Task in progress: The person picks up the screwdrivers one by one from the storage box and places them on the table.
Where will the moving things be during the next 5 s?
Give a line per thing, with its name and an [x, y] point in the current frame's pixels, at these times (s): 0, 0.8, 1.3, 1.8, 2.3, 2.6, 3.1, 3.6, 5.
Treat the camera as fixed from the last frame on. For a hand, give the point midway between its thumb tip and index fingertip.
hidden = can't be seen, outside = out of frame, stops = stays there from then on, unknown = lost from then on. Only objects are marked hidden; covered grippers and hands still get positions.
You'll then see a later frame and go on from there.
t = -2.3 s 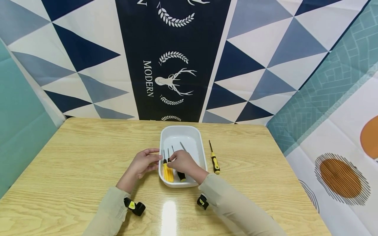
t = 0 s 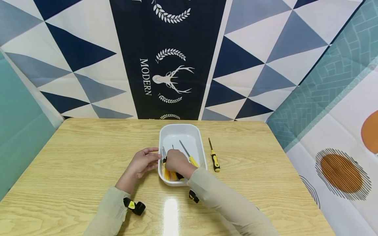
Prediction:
yellow screwdriver with black collar: [168, 165] [173, 161] [174, 157] [178, 153] [180, 153] [182, 152] [183, 152] [186, 150] [198, 145]
right hand: [176, 165] [179, 162] [179, 156] [183, 153] [184, 153] [186, 153] [188, 152] [191, 150] [203, 146]

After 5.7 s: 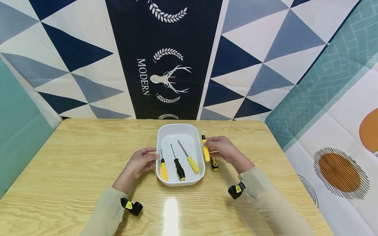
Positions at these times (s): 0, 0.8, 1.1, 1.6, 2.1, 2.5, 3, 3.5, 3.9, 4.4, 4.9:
yellow screwdriver with black collar: [205, 144] [210, 145] [211, 146] [211, 147] [213, 147] [216, 148] [219, 149] [221, 151] stops
right hand: [211, 143] [216, 144] [216, 145] [217, 146] [219, 147] [221, 148] [225, 149] [227, 151] stops

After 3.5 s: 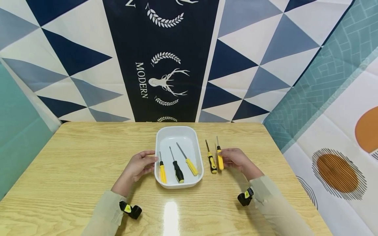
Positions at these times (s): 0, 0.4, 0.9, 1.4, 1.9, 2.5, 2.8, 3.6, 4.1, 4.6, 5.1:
right hand: [225, 153] [226, 154] [226, 155] [225, 155] [223, 155] [223, 156] [223, 157] [226, 151] [223, 148] [220, 143] [216, 144]

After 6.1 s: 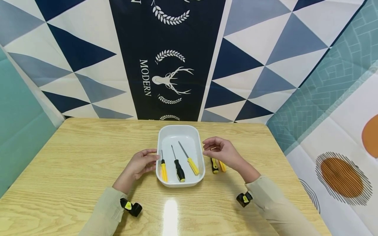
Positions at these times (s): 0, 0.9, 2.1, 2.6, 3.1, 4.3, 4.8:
right hand: [209, 148] [202, 152] [186, 161] [182, 163] [176, 162] [170, 165] [169, 168]

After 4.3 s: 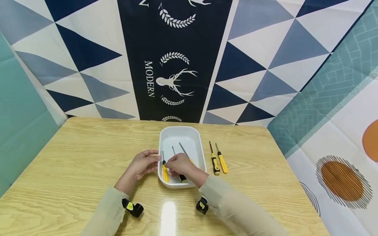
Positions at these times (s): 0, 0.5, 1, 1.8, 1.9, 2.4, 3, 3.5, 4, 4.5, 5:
yellow screwdriver with black collar: [164, 167] [164, 167] [164, 167] [165, 167] [165, 167] [167, 165] [169, 163] [171, 161] [171, 161] [172, 160] [174, 159]
right hand: [172, 166] [171, 169] [172, 171] [173, 174] [173, 174] [173, 168] [176, 165] [178, 163] [178, 163] [179, 162] [180, 161]

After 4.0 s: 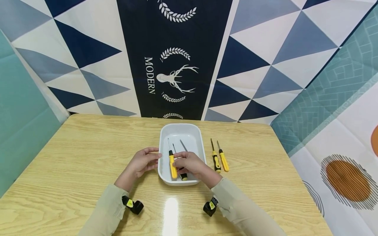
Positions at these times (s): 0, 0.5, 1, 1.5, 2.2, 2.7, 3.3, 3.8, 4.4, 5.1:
yellow screwdriver with black collar: [172, 159] [173, 157] [175, 156] [176, 155] [178, 153] [181, 152] [186, 150] [189, 149] [193, 149] [199, 147]
right hand: [178, 160] [179, 159] [181, 158] [182, 157] [185, 156] [188, 153] [192, 152] [196, 151] [201, 150] [206, 149]

